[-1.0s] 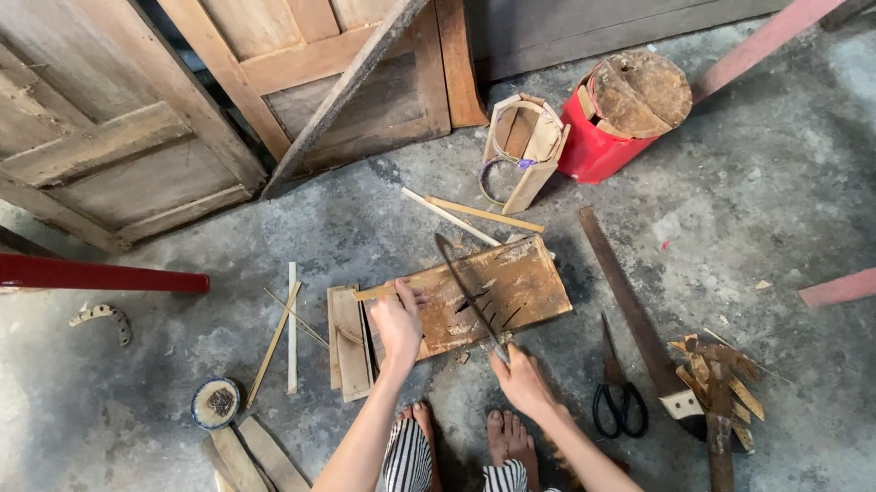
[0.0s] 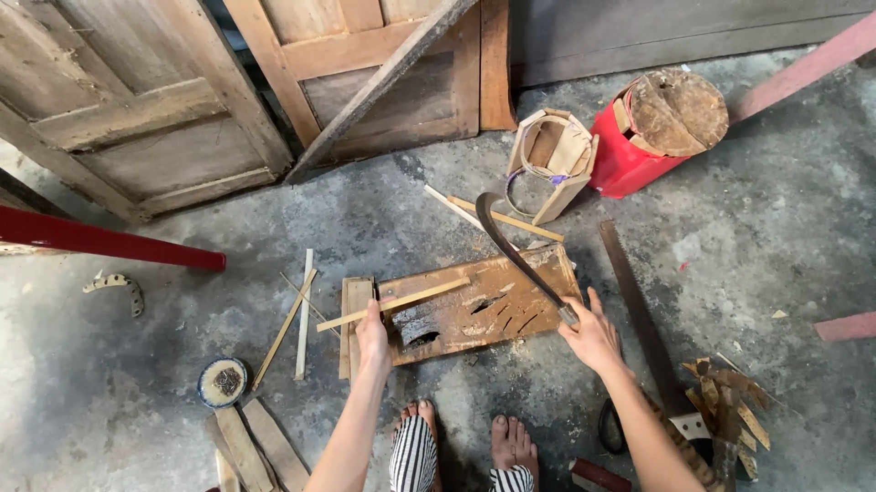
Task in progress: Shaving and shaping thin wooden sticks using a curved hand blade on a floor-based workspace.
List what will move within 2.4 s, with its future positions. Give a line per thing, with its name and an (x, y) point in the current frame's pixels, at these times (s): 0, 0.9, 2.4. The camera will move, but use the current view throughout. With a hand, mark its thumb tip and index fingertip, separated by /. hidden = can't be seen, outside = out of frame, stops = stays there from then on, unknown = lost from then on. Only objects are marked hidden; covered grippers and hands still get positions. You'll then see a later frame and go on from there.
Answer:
curved hand blade: (521, 264) (487, 265) (490, 308)
thin flat wooden stick: (394, 303) (355, 303) (415, 290)
worn wooden work board: (476, 303) (435, 308) (434, 307)
left hand: (373, 296)/(393, 294) (335, 296)/(358, 294) (391, 305)/(392, 300)
right hand: (563, 325)/(559, 302) (524, 331)/(522, 309) (514, 383)/(524, 370)

